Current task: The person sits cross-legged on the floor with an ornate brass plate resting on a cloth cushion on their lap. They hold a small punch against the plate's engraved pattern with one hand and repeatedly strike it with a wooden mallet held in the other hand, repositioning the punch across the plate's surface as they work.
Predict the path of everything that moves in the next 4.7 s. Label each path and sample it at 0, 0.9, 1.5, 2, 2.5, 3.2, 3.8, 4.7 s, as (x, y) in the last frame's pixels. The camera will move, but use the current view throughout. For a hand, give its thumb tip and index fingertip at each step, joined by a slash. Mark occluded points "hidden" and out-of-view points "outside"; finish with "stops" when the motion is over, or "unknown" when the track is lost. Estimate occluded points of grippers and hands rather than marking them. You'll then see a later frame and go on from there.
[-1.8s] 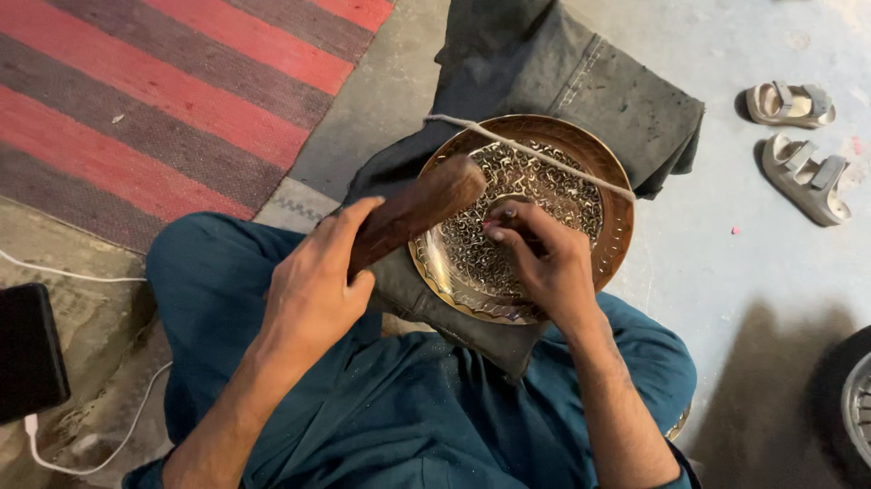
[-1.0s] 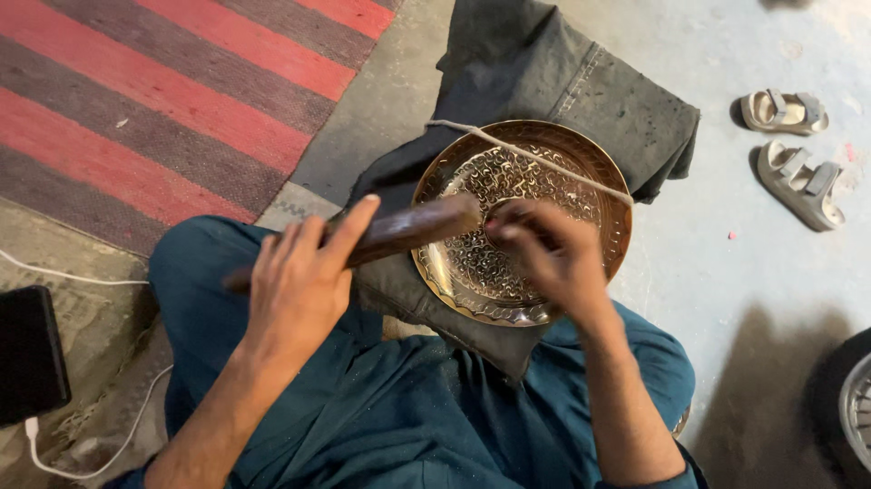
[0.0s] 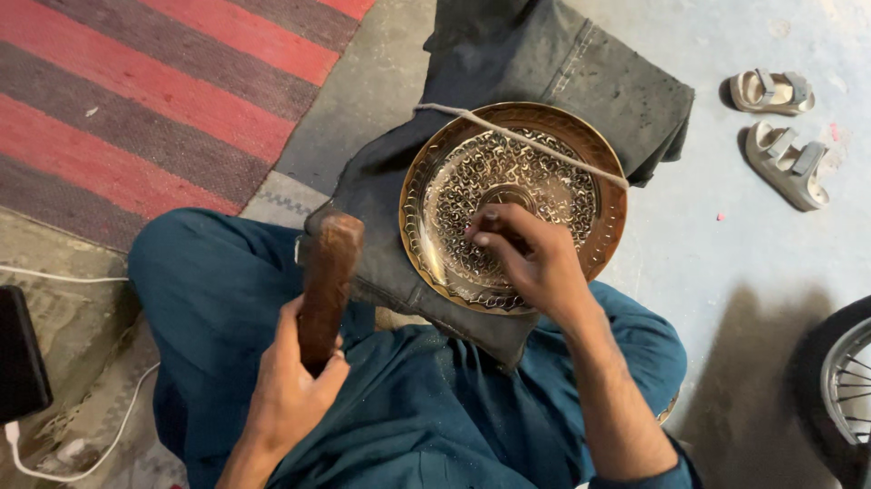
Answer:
dark wooden mallet stick: (324, 302) (490, 278) (461, 197) (472, 209) (516, 192) (555, 178) (607, 135) (713, 116)
small metal punch with red band: (489, 219) (538, 237) (526, 194) (541, 195) (555, 196) (600, 170) (643, 146) hidden
left hand: (340, 354)/(316, 296) (435, 312)/(424, 236) (413, 257)/(416, 173) (417, 254)/(433, 176) (440, 259)/(453, 177) (457, 235)/(482, 155) (500, 239)/(499, 148) (538, 183)/(611, 97)
right hand: (482, 239)/(478, 217) (541, 257)/(530, 233) (530, 214)/(520, 191) (542, 213)/(533, 193) (562, 215)/(551, 194) (587, 201)/(576, 182) (630, 167)/(637, 145) (653, 178)/(661, 154)

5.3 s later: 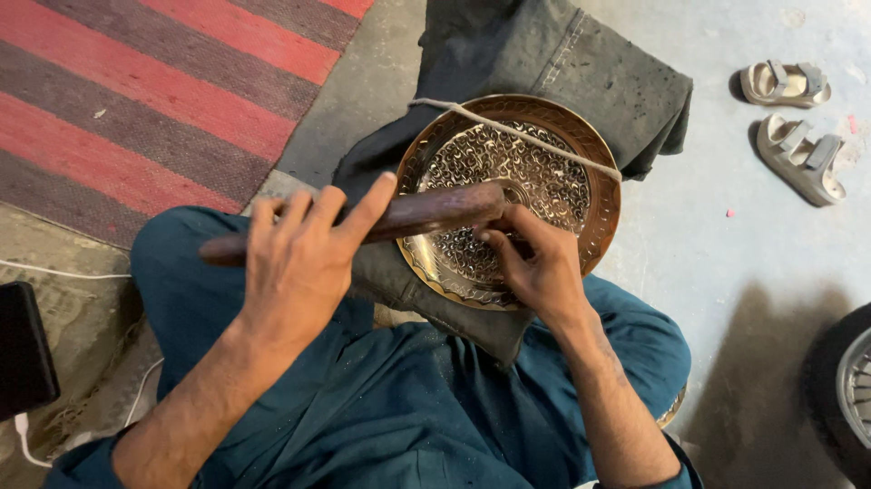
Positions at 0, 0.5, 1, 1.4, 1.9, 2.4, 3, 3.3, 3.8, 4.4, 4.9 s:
dark wooden mallet stick: (361, 224) (438, 194) (476, 150) (498, 140) (389, 192) (580, 66) stops
small metal punch with red band: hidden (508, 213) (519, 201) (524, 202) (702, 160) hidden hidden hidden hidden hidden hidden
ornate engraved brass plate: (506, 202) (506, 202) (506, 202) (506, 202) (506, 202) (526, 183) (536, 148) (534, 157) (552, 230) stops
off-white cord: (517, 133) (517, 133) (517, 133) (517, 133) (517, 133) (517, 133) (517, 133) (604, 42) (625, 96) (563, 184) (563, 184)
left hand: (349, 234)/(386, 167) (377, 235)/(398, 159) (383, 213)/(420, 148) (397, 215)/(419, 139) (362, 295)/(329, 226) (426, 204)/(418, 162) (506, 20)/(497, 5) outside outside (371, 85)/(360, 76) (380, 266)/(368, 252)
right hand: (485, 236)/(488, 219) (502, 232)/(505, 213) (513, 222)/(514, 204) (519, 221)/(519, 201) (692, 157)/(706, 147) (661, 183)/(656, 182) (699, 89)/(682, 91) (740, 87)/(725, 95) (822, 107)/(775, 150) (755, 265)/(775, 285) (627, 271)/(622, 263)

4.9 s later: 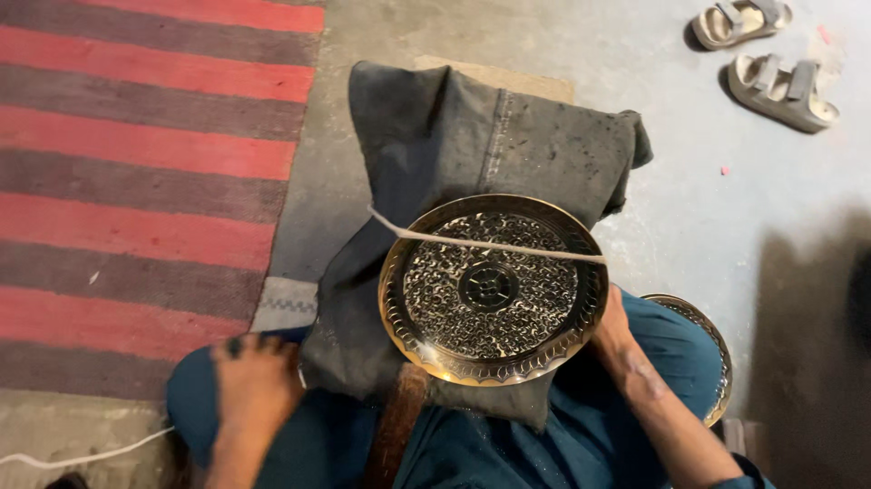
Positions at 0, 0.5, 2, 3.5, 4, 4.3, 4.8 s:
dark wooden mallet stick: (395, 428) (395, 428) outside outside (193, 418) (217, 391) (211, 377)
small metal punch with red band: hidden hidden (456, 325) (400, 346) (402, 322) (400, 317) (403, 304)
left hand: (299, 366)/(287, 352) (339, 399)/(342, 375) outside outside/(230, 458) (238, 389)/(259, 315) (256, 367)/(279, 291) (253, 353)/(276, 285)
right hand: (563, 292)/(558, 283) (469, 351)/(463, 347) (452, 330)/(450, 310) (389, 359)/(386, 341) (394, 335)/(393, 316) (392, 329)/(388, 311) (389, 318)/(388, 300)

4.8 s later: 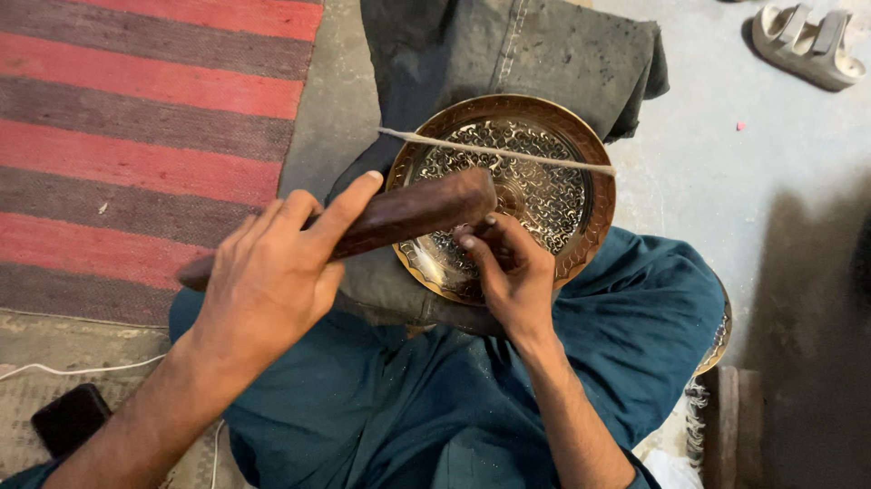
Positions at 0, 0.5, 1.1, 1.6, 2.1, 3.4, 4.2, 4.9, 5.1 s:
dark wooden mallet stick: (351, 228) (371, 219) (329, 246) (361, 243) (336, 237) (393, 281) (437, 278) (420, 281) (380, 336)
small metal punch with red band: (486, 224) (483, 223) (478, 227) (474, 231) (470, 234) hidden hidden (592, 267) (581, 261)
left hand: (334, 260)/(373, 171) (349, 259)/(383, 161) (316, 253)/(362, 189) (334, 298)/(347, 201) (316, 269)/(354, 182) (370, 279)/(439, 229) (403, 295)/(459, 230) (401, 331)/(402, 262) (410, 366)/(385, 327)
right hand: (469, 240)/(470, 219) (471, 236)/(473, 213) (460, 246)/(454, 221) (464, 248)/(463, 223) (461, 249)/(464, 225) (513, 283)/(514, 263) (525, 291)/(527, 269) (581, 268)/(588, 250) (573, 272)/(576, 252)

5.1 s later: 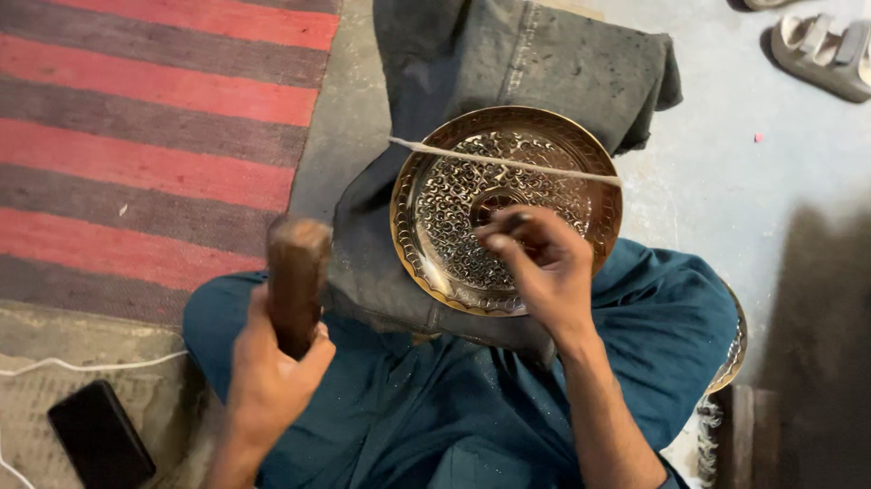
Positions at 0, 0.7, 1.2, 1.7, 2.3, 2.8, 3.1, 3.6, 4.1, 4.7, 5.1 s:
dark wooden mallet stick: (294, 296) (359, 279) (362, 281) (380, 264) (375, 256) (359, 273) (365, 265) (356, 270) (377, 264) (392, 248) (387, 249)
small metal punch with red band: (504, 225) (473, 234) hidden hidden (466, 241) (462, 242) (459, 243) (467, 238) (474, 241) (480, 237) (482, 235)
left hand: (325, 330)/(300, 287) (337, 318)/(334, 256) (348, 289)/(373, 234) (362, 294)/(362, 228) (356, 290)/(351, 225) (342, 288)/(360, 237) (349, 289)/(346, 232) (345, 310)/(332, 248) (352, 310)/(339, 254) (364, 281)/(373, 214) (366, 276)/(376, 212)
right hand: (496, 237)/(498, 216) (468, 252)/(464, 230) (465, 258)/(463, 239) (467, 257)/(464, 238) (467, 260)/(460, 239) (462, 262)/(454, 243) (459, 260)/(452, 239) (464, 254)/(460, 236) (467, 258)/(467, 240) (474, 256)/(472, 240) (477, 253)/(476, 233)

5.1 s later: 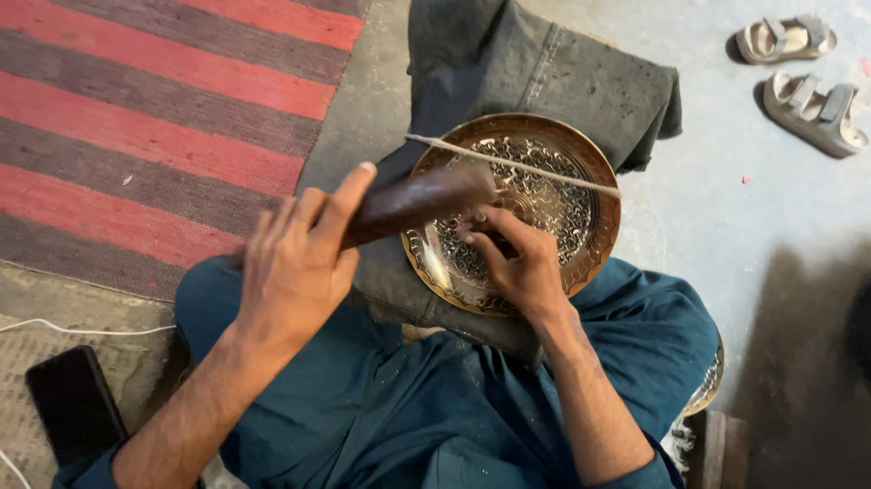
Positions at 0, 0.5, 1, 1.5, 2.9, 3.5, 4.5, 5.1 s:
dark wooden mallet stick: (374, 215) (355, 226) (368, 222) (383, 211) (360, 212) (342, 210) (374, 200) (359, 209)
left hand: (348, 244)/(366, 169) (336, 229)/(375, 178) (348, 251)/(372, 177) (349, 249)/(361, 173) (330, 247)/(351, 176) (333, 209)/(384, 162) (341, 221)/(368, 153) (341, 217)/(372, 162)

